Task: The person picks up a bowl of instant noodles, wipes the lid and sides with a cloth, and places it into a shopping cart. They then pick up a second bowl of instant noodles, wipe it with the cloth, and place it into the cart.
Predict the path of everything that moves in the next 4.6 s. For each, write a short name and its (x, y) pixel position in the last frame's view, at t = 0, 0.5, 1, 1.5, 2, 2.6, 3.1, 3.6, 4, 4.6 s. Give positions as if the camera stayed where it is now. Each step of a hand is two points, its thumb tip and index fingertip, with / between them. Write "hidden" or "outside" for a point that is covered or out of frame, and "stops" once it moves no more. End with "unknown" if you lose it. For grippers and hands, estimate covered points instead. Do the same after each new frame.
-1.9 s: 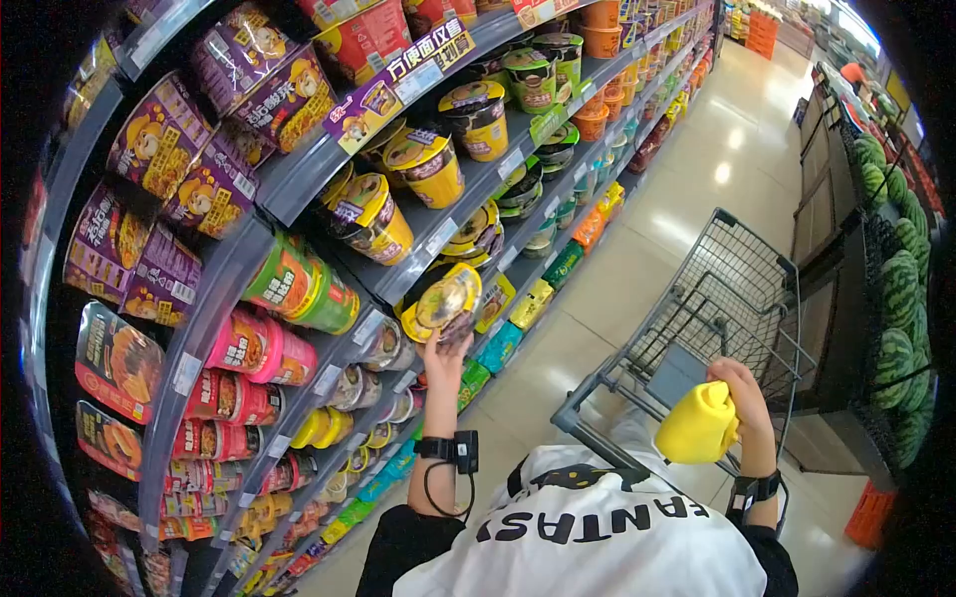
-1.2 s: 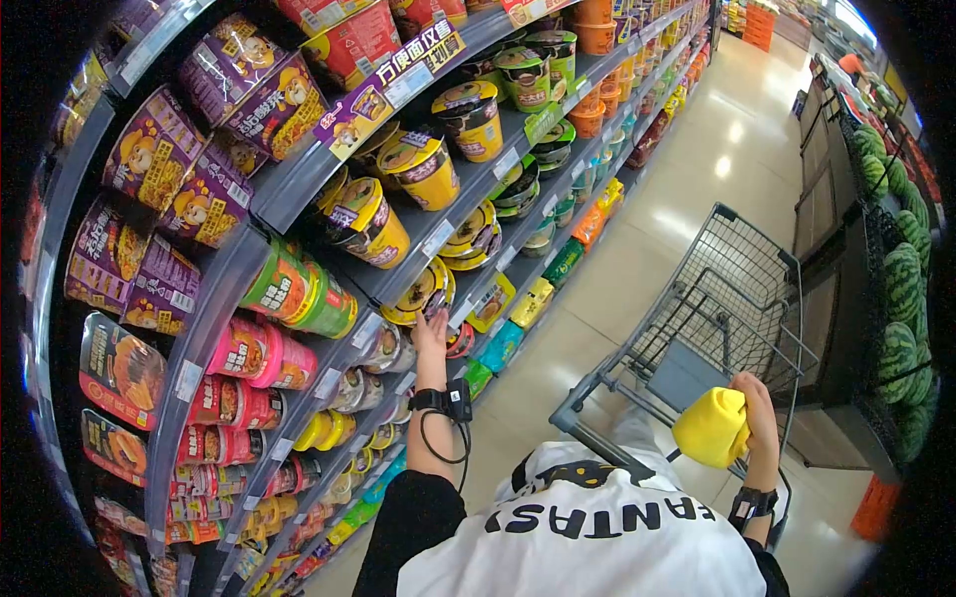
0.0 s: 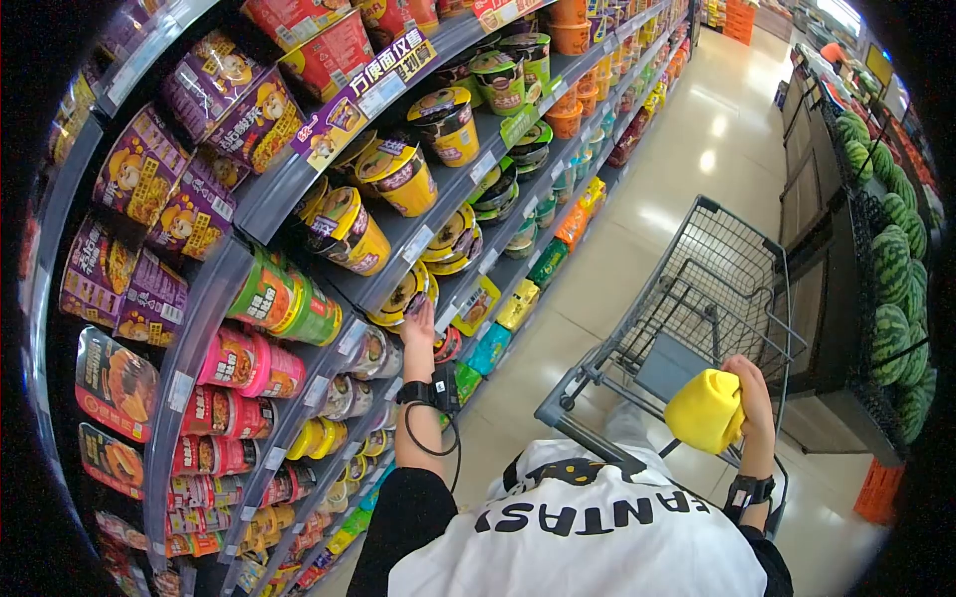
yellow cloth: (705, 410) (709, 403) (705, 401) (702, 386) (689, 352) (665, 267) (668, 238) (613, 234) (616, 234) (603, 243)
gray wire shopping cart: (698, 316) (698, 316) (701, 313) (697, 303) (690, 281) (680, 238) (680, 228) stops
left hand: (408, 312)/(416, 308) (578, 383)/(587, 376) (572, 385)/(579, 382) (568, 372)/(575, 369) (560, 339)/(566, 335) (562, 283)/(570, 281) (460, 259)/(466, 265) (448, 249)/(458, 255) (447, 251)/(455, 258) (445, 248)/(449, 254)
right hand: (734, 361)/(728, 370) (737, 358)/(731, 367) (733, 354)/(726, 362) (732, 339)/(725, 348) (723, 299)/(706, 314) (694, 238)/(661, 245) (681, 243)/(672, 235) (627, 232)/(619, 229) (629, 234)/(623, 230) (616, 242)/(610, 239)

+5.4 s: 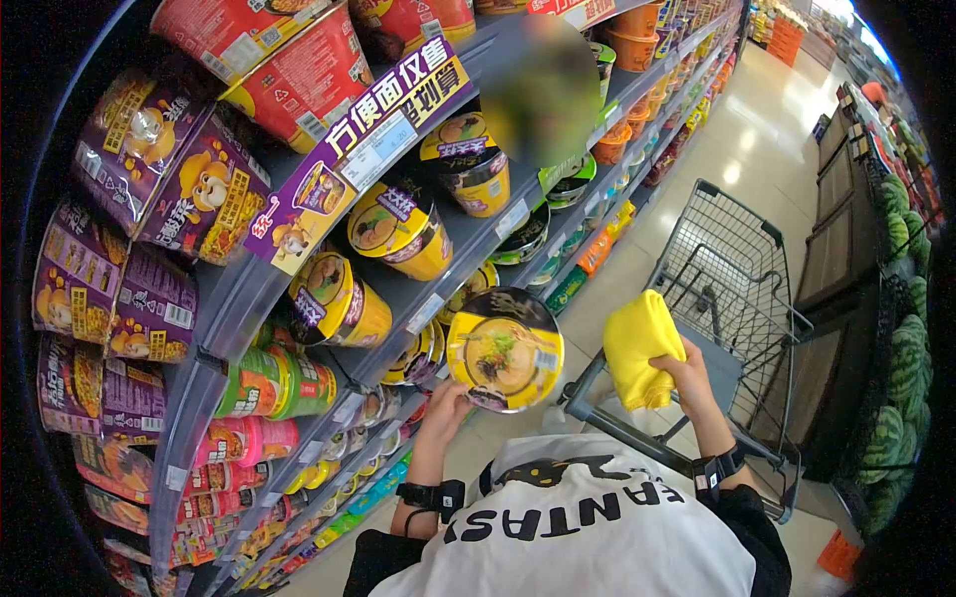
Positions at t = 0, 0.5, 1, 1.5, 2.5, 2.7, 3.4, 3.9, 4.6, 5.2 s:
yellow cloth: (642, 349) (647, 337) (667, 346) (681, 349) (712, 352) (703, 355) (705, 355) (746, 334) (750, 329) (727, 350)
yellow and black noodle bowl: (505, 349) (554, 356) (564, 343) (583, 319) (624, 312) (617, 283) (618, 285) (656, 314) (658, 332) (652, 284)
left hand: (462, 386)/(473, 375) (490, 380)/(505, 345) (496, 360)/(523, 338) (515, 341)/(544, 320) (556, 331)/(568, 299) (559, 315)/(567, 285) (566, 313)/(581, 280) (588, 336)/(618, 320) (584, 342)/(606, 318) (596, 317)/(620, 297)
right hand: (656, 363)/(652, 337) (653, 364)/(648, 333) (672, 367)/(671, 339) (682, 375)/(685, 343) (712, 372)/(713, 347) (712, 375)/(713, 348) (710, 376)/(708, 348) (741, 357)/(744, 329) (741, 356)/(746, 328) (726, 375)/(734, 343)

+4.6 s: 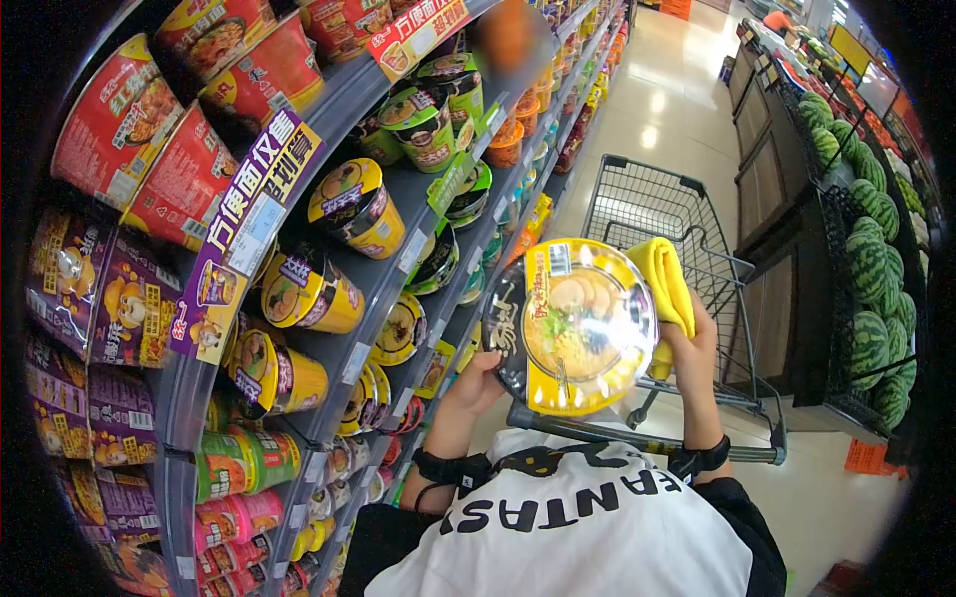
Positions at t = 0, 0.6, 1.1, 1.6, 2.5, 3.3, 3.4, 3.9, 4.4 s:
yellow cloth: (666, 297) (645, 325) (593, 371) (627, 263) (646, 299) (656, 293) (646, 309) (638, 356) (641, 390)
yellow and black noodle bowl: (571, 325) (550, 282) (524, 258) (576, 312) (575, 310) (570, 306) (568, 311) (553, 299) (576, 302)
left hand: (496, 356)/(517, 325) (495, 332)/(522, 302) (500, 322)/(479, 280) (559, 375)/(524, 287) (529, 358)/(515, 286) (491, 326)/(537, 310) (492, 328)/(538, 315) (488, 322)/(521, 311) (521, 329)/(517, 290)
right hand: (663, 327)/(662, 297) (651, 350)/(652, 316) (622, 390)/(604, 357) (647, 308)/(644, 264) (685, 341)/(657, 309) (647, 320)/(652, 280) (629, 326)/(626, 293) (652, 342)/(640, 315) (644, 334)/(631, 345)

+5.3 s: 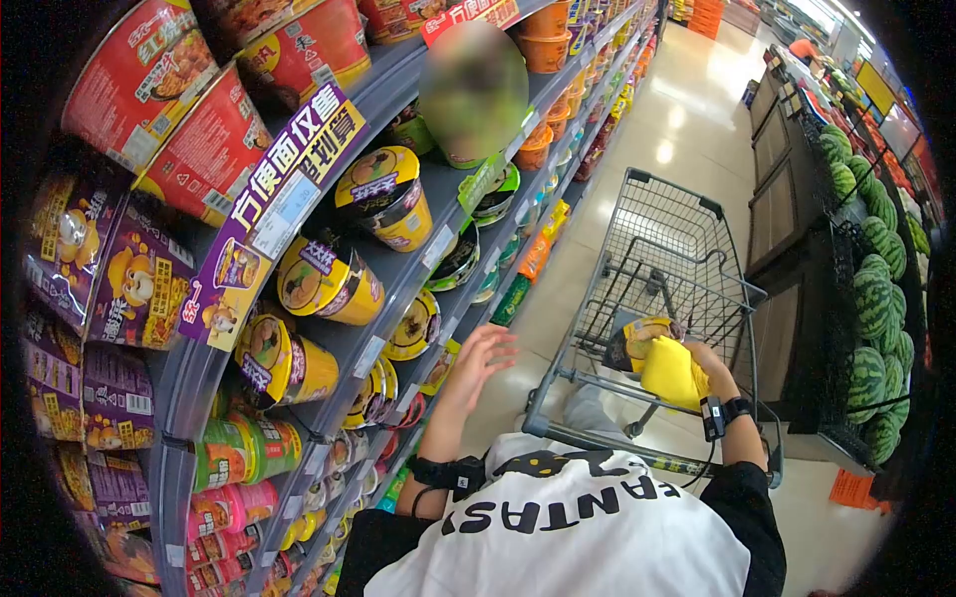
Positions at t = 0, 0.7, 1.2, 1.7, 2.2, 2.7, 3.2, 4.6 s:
yellow cloth: (672, 373) (687, 378) (685, 373) (687, 377) (688, 371) (692, 357) (635, 329) (573, 374)
yellow and black noodle bowl: (645, 342) (670, 366) stops
yellow and black noodle bowl: (411, 325) (411, 325) (413, 325) (427, 331) (424, 332) (426, 338) (460, 357) (506, 383)
left hand: (493, 339)/(505, 331) (417, 349)/(425, 355) (414, 345)/(419, 346) (425, 351)/(433, 354) (418, 357)/(420, 355) (417, 360)/(429, 358) (436, 397)/(431, 368) (478, 386)/(457, 323)
right hand: (682, 345)/(675, 353) (689, 350)/(693, 365) (682, 358)/(688, 362) (683, 363)/(692, 360) (694, 369)/(691, 356) (703, 353)/(700, 342) (646, 334)/(644, 311) (605, 416)/(568, 406)

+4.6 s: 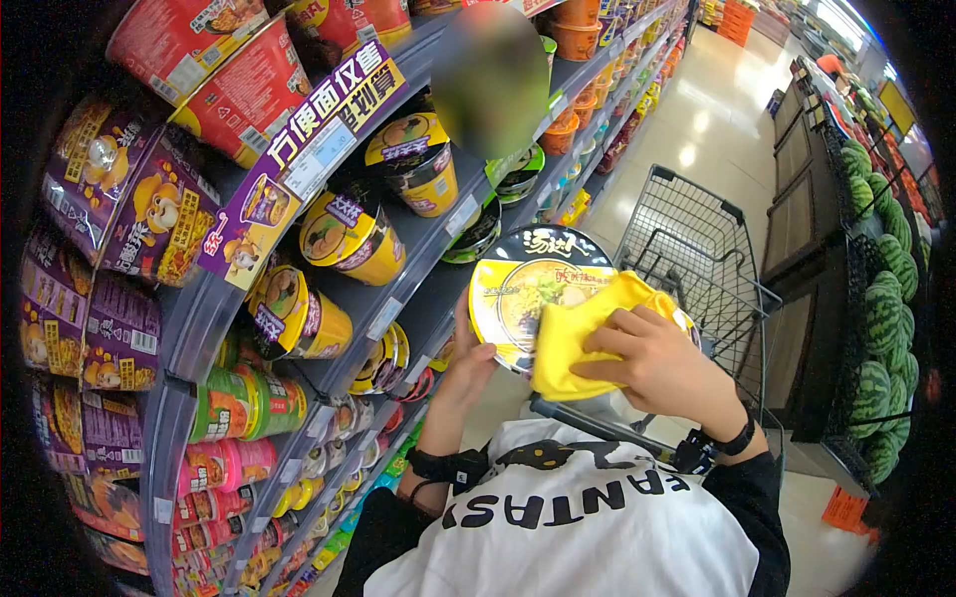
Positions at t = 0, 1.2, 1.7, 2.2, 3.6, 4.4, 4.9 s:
yellow cloth: (593, 336) (621, 301) (623, 308) (621, 324) (670, 327) (719, 306) (728, 298)
yellow and black noodle bowl: (542, 298) (541, 290) (544, 271) (544, 278) (579, 269) (630, 290) (645, 321)
left hand: (496, 345)/(477, 286) (466, 320)/(501, 297) (484, 318)/(507, 290) (484, 322)/(508, 295) (505, 285)/(535, 261) (548, 313)/(562, 275) (569, 321)/(593, 301)
right hand: (623, 382)/(587, 367) (619, 288)/(610, 263) (632, 293)/(620, 270) (624, 295)/(611, 276) (668, 347)/(680, 319) (713, 328)/(721, 297) (725, 329)/(728, 304)

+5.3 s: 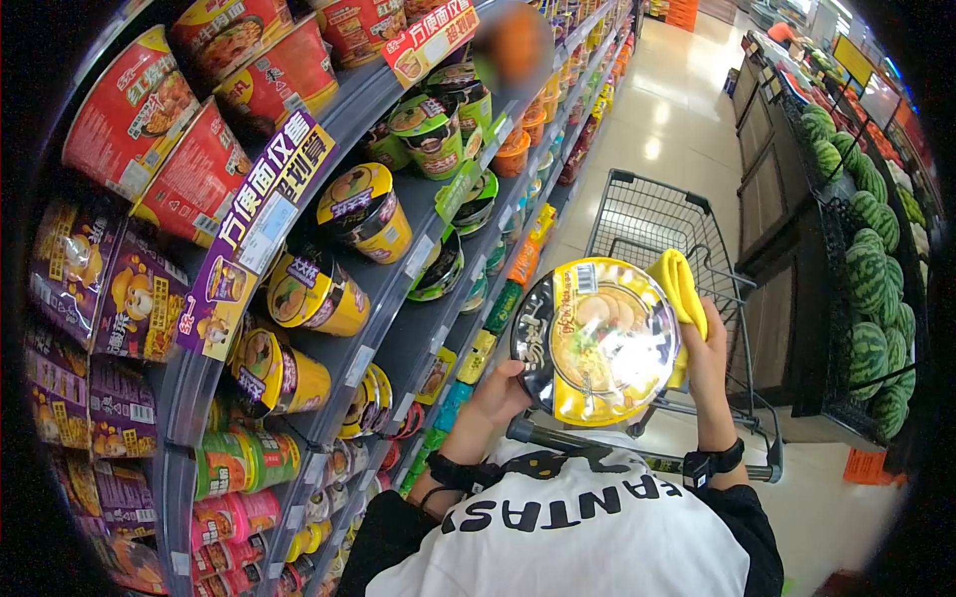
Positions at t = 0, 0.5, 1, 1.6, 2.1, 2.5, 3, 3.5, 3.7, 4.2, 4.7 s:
yellow cloth: (681, 300) (619, 356) (615, 361) (634, 353) (652, 342) (643, 339) (582, 382) (609, 371) (605, 372) (616, 417) (618, 405)
yellow and black noodle bowl: (595, 342) (532, 292) (527, 288) (550, 283) (565, 282) (563, 281) (532, 277) (468, 344) (466, 358) (529, 361) (568, 328)
left hand: (519, 363)/(549, 336) (475, 334)/(518, 308) (496, 352)/(523, 304) (499, 328)/(522, 295) (509, 328)/(532, 297) (539, 350)/(538, 303) (515, 336)/(515, 301) (414, 365)/(440, 346) (411, 369)/(435, 357) (456, 326)/(485, 332) (480, 314)/(521, 307)
right hand: (680, 327)/(680, 310) (626, 372)/(634, 347) (621, 378)/(627, 349) (640, 368)/(646, 338) (656, 359)/(663, 330) (645, 355)/(657, 328) (589, 396)/(588, 365) (623, 378)/(614, 355) (619, 378)/(610, 354) (624, 353)/(611, 380) (630, 346)/(627, 364)

